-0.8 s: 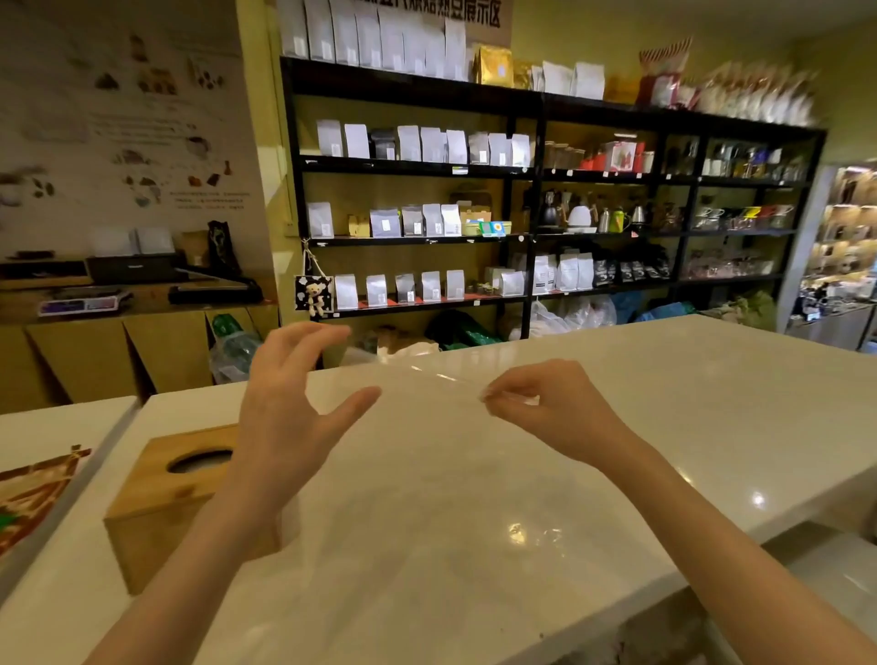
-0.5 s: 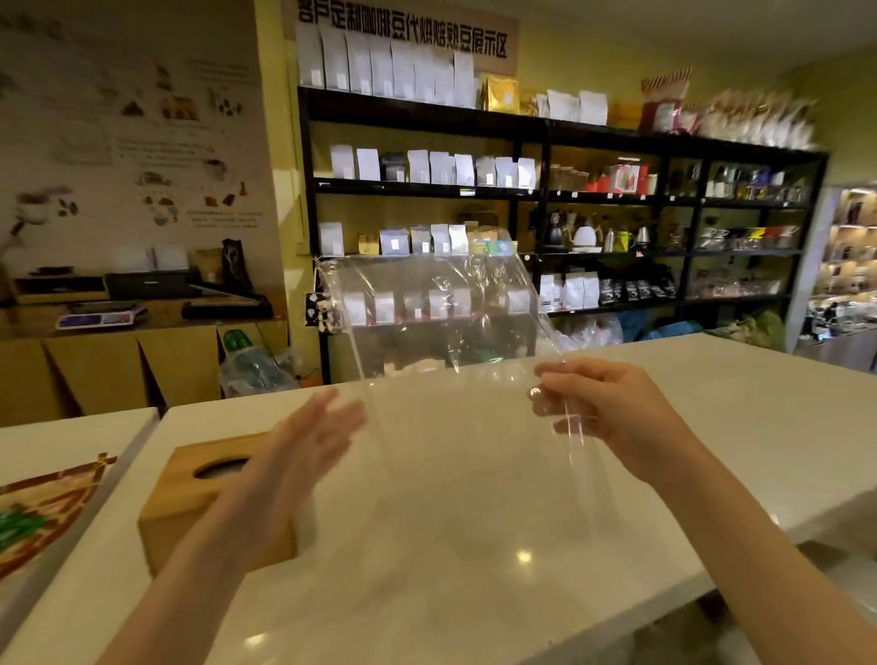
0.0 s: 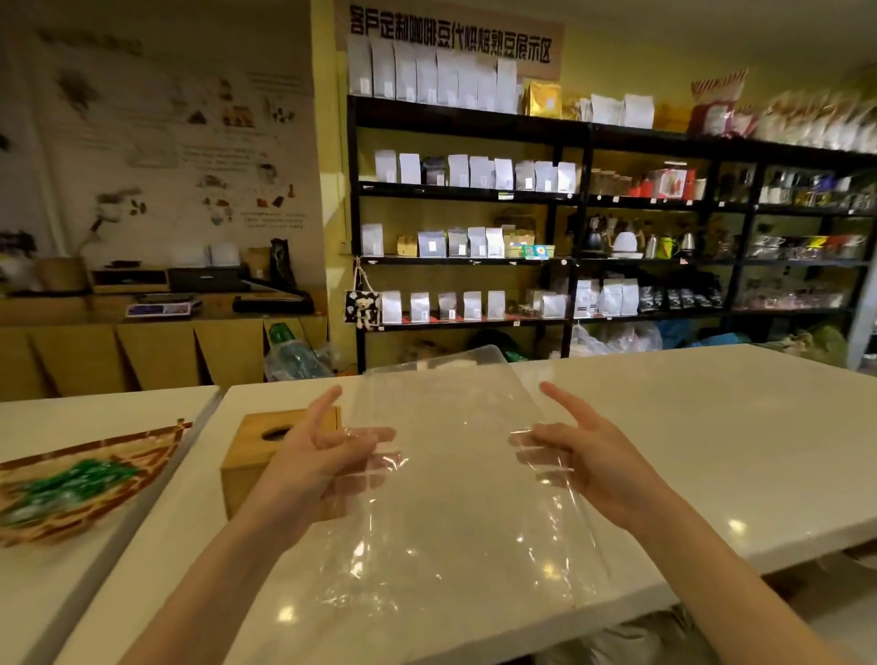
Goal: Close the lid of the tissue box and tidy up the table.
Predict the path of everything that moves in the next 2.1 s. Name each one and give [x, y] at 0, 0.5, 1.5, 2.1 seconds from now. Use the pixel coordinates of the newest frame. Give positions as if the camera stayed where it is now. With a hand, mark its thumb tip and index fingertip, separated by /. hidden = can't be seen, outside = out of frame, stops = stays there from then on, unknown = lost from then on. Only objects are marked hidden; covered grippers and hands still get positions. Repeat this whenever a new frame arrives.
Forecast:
clear plastic bag: [456, 477] outside outside outside
left hand: [380, 436]/[351, 378] [362, 654]/[365, 578] outside outside
right hand: [530, 427]/[527, 388] [565, 622]/[549, 592] outside outside

